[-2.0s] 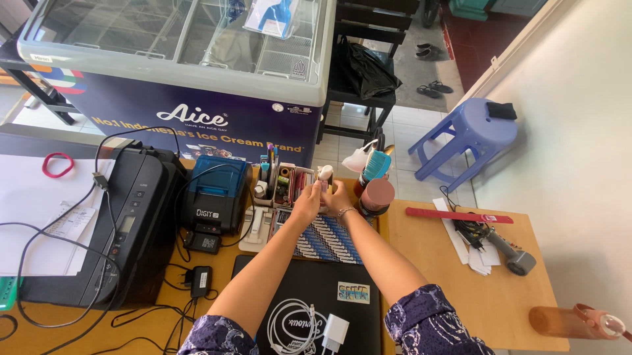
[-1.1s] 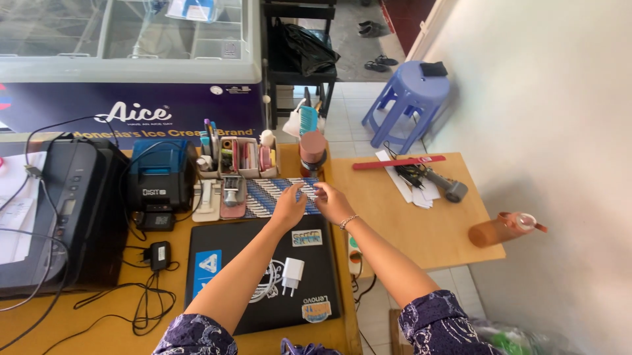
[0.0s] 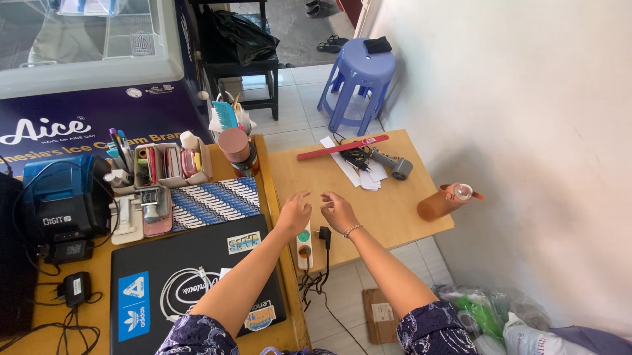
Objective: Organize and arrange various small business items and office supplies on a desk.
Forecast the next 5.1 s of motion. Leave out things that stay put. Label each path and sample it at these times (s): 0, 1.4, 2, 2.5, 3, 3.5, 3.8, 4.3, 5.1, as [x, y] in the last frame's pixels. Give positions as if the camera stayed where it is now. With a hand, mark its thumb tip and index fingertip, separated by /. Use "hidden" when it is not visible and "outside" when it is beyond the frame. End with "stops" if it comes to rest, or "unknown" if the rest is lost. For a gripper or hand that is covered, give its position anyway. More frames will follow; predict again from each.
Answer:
long flat red strip with barcode: [343, 148] [343, 148] [343, 148] [343, 148] [344, 147] [347, 148] [344, 149] [343, 155] [298, 188]
small pink-purple clip: hidden hidden hidden hidden hidden hidden [370, 151] [369, 157] [345, 193]
left hand: [309, 203]/[308, 192] [337, 174]/[338, 160] [326, 165]/[326, 157] [322, 164]/[321, 150] [317, 170]/[317, 151] [311, 167]/[317, 154] [315, 169]/[319, 160] [311, 180]/[316, 167] [250, 220]/[256, 200]
right hand: [322, 207]/[323, 194] [351, 163]/[360, 151] [358, 149]/[364, 141] [360, 148]/[362, 139] [360, 150]/[362, 145] [363, 147]/[364, 146] [366, 148]/[368, 148] [369, 159]/[371, 151] [345, 188]/[343, 186]

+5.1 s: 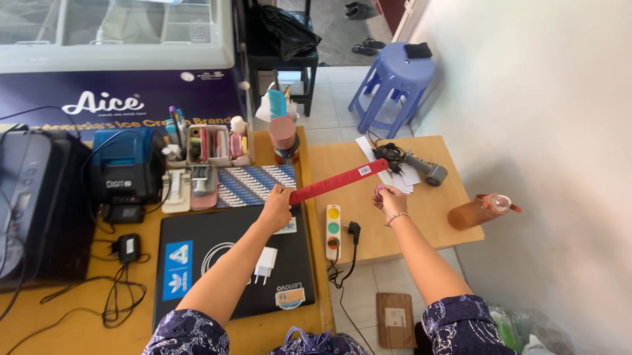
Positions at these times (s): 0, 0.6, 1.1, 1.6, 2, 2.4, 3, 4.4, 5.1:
long flat red strip with barcode: [335, 182] [287, 200] [258, 211] [247, 199] [232, 196] [234, 198] [225, 202] [212, 193] [212, 193]
small pink-purple clip: [378, 193] [348, 203] [318, 209] [309, 203] [301, 199] [292, 195] [279, 188] [247, 179] [234, 146]
left hand: [287, 208]/[295, 190] [234, 230]/[242, 210] [200, 234]/[210, 215] [180, 220]/[190, 199] [170, 214]/[182, 197] [174, 210]/[185, 195] [208, 193]/[206, 180] [239, 188]/[237, 183] [227, 147]/[226, 142]
right hand: [379, 188]/[377, 186] [354, 194]/[349, 188] [316, 193]/[317, 202] [306, 187]/[304, 193] [288, 185]/[297, 197] [291, 190]/[301, 198] [277, 190]/[276, 178] [254, 176]/[259, 174] [240, 144]/[242, 139]

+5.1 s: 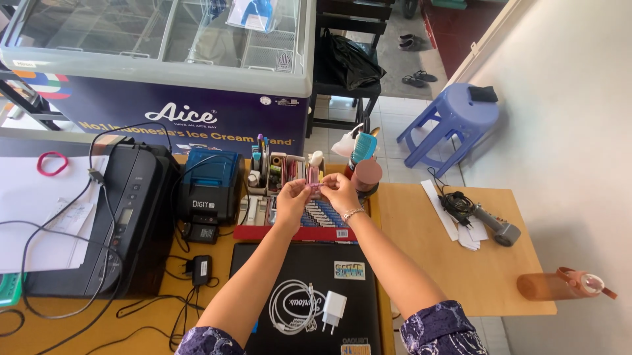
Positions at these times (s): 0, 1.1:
small pink-purple clip: [314, 186] [316, 168]
right hand: [321, 186]/[323, 180] [322, 170]/[319, 164]

